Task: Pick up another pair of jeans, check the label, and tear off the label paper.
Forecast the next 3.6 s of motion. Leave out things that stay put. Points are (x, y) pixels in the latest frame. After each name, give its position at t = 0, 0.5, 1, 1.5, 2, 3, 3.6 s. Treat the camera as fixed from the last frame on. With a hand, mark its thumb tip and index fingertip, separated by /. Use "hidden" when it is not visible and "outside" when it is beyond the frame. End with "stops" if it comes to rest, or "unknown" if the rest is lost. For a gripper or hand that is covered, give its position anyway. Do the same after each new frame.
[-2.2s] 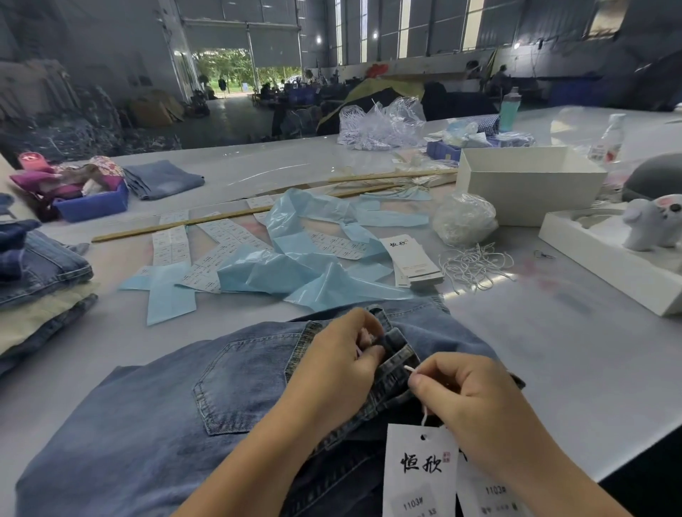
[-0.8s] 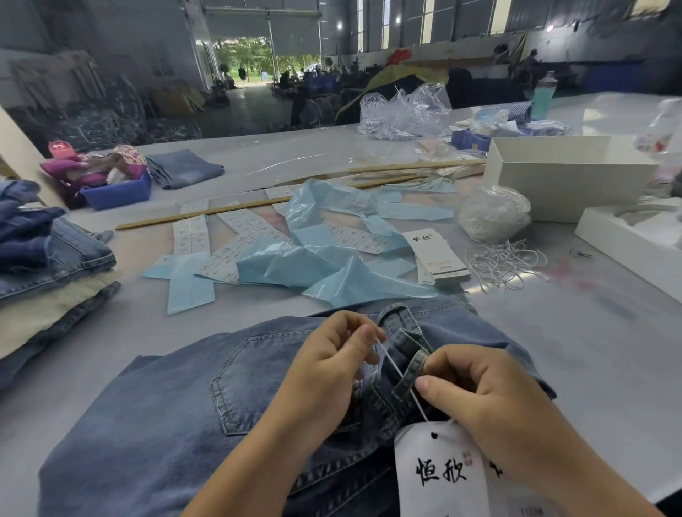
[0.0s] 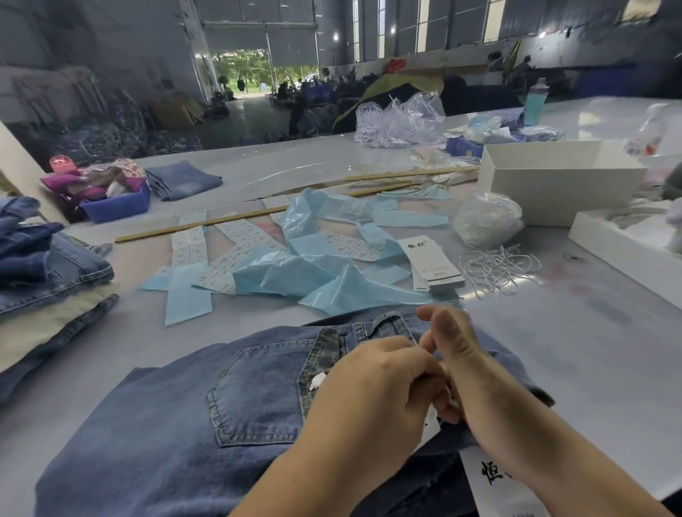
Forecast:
white hang tag with string: (427, 429) (392, 465) (390, 462) (387, 462) (386, 457) (386, 462) (387, 466)
left hand: (438, 373)/(450, 390) (400, 348)/(401, 365) (392, 347)/(401, 356) (376, 341)/(390, 339) (384, 343)/(399, 330) (403, 358)/(395, 333) (401, 371)/(397, 345)

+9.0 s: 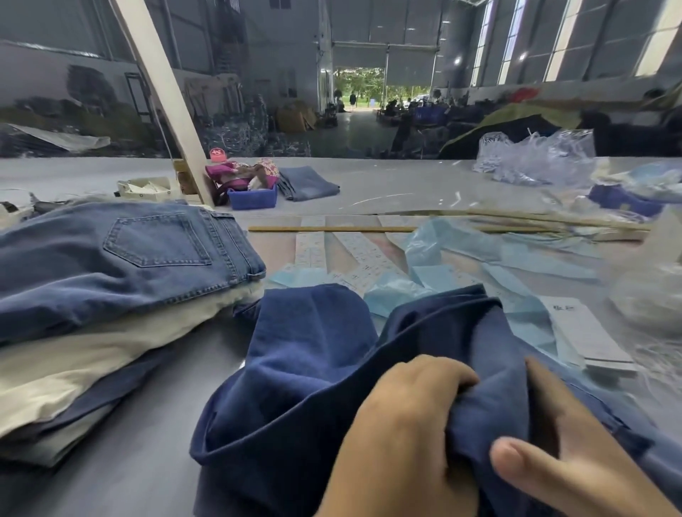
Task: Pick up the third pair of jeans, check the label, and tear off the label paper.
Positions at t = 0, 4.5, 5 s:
dark blue jeans: hidden (367, 392) (376, 402)

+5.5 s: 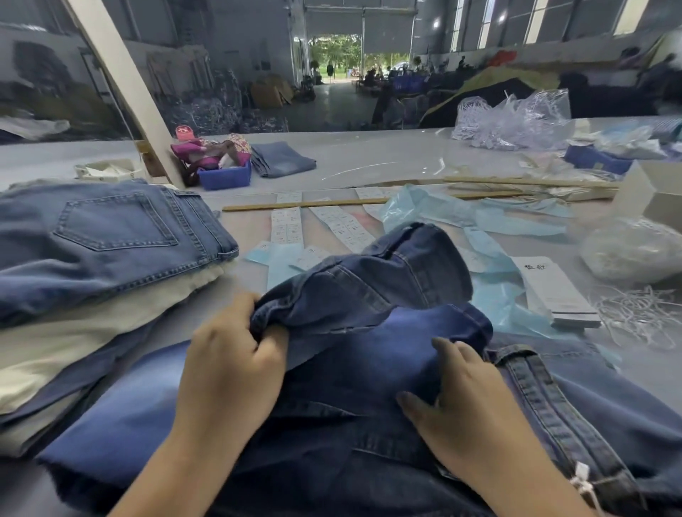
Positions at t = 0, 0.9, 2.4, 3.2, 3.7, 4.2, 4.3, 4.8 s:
dark blue jeans: (325, 378) (301, 346) (356, 384) (341, 371) (370, 412) (358, 412) (353, 414) (374, 429)
left hand: (269, 325)/(272, 328) (269, 319)/(253, 308) (378, 458)/(380, 433) (476, 352)/(457, 361) (401, 402)/(419, 370) (359, 405)/(394, 381) (367, 359)/(409, 356) (365, 328)/(368, 309)
right hand: (395, 390)/(429, 326) (362, 407)/(398, 401) (566, 327)/(535, 333) (481, 423)/(465, 354) (522, 379)/(516, 339) (403, 372)/(406, 383) (413, 365)/(416, 384) (421, 359)/(399, 357)

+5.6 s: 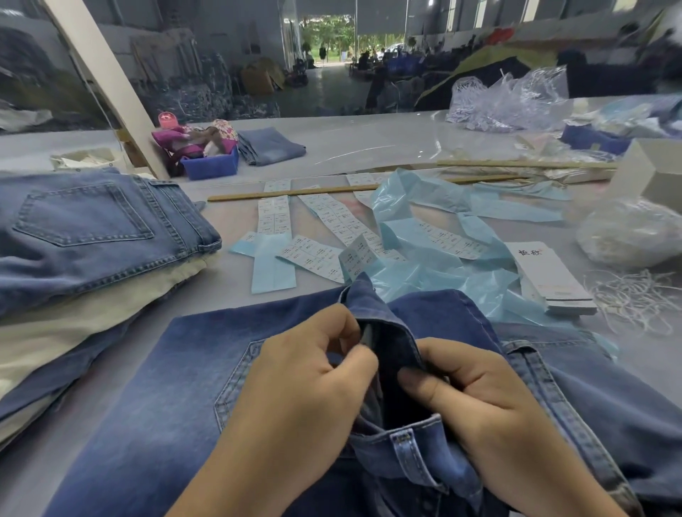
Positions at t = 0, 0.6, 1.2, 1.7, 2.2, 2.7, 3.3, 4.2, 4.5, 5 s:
dark blue jeans: (357, 437) (322, 452) (298, 458) (302, 453) (306, 456) (321, 339) (436, 270) stops
blue-backed strip of XS labels: (358, 259) (358, 259) (358, 259) (358, 259) (358, 259) (358, 259) (362, 254) (363, 245) (362, 248) (360, 259)
blue-backed strip of M labels: (396, 210) (396, 210) (396, 210) (396, 210) (396, 210) (396, 210) (396, 210) (425, 215) (430, 228) (434, 235)
left hand: (366, 349)/(356, 348) (336, 397)/(313, 413) (360, 347)/(329, 366) (349, 359)/(339, 368) (329, 367)/(324, 374) (469, 342)/(431, 362) (424, 287)/(422, 292) (434, 257)/(426, 268) (412, 266)/(411, 278) (354, 267)/(327, 249)
right hand: (399, 372)/(372, 366) (346, 372)/(367, 377) (330, 349)/(387, 348) (337, 341)/(372, 340) (365, 340)/(385, 353) (451, 342)/(449, 327) (461, 258)/(461, 251) (425, 245)/(429, 262) (439, 264)/(442, 253) (437, 270)/(450, 255)

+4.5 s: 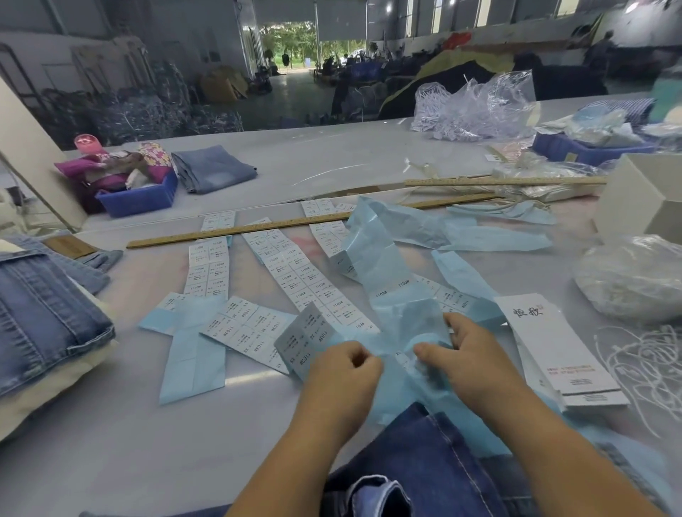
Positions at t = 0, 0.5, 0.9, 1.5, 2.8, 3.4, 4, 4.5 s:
blue-backed strip of XS labels: (307, 339) (313, 335) (315, 322) (367, 336) (272, 334) stops
blue-backed strip of M labels: (400, 298) (405, 306) (383, 274) (383, 274) (366, 302) (349, 311) (356, 311) (361, 308)
left hand: (379, 360)/(379, 377) (302, 353)/(264, 328) (337, 333)/(368, 313) (334, 314)/(346, 337) (347, 291)/(378, 306) (377, 390)/(402, 361) (340, 316)/(339, 303) (323, 306)/(308, 295)
right hand: (415, 350)/(418, 333) (413, 358)/(429, 330) (390, 329)/(388, 313) (403, 318)/(394, 334) (413, 399)/(388, 417) (380, 341)/(394, 324) (398, 375)/(374, 333) (398, 368)/(373, 354)

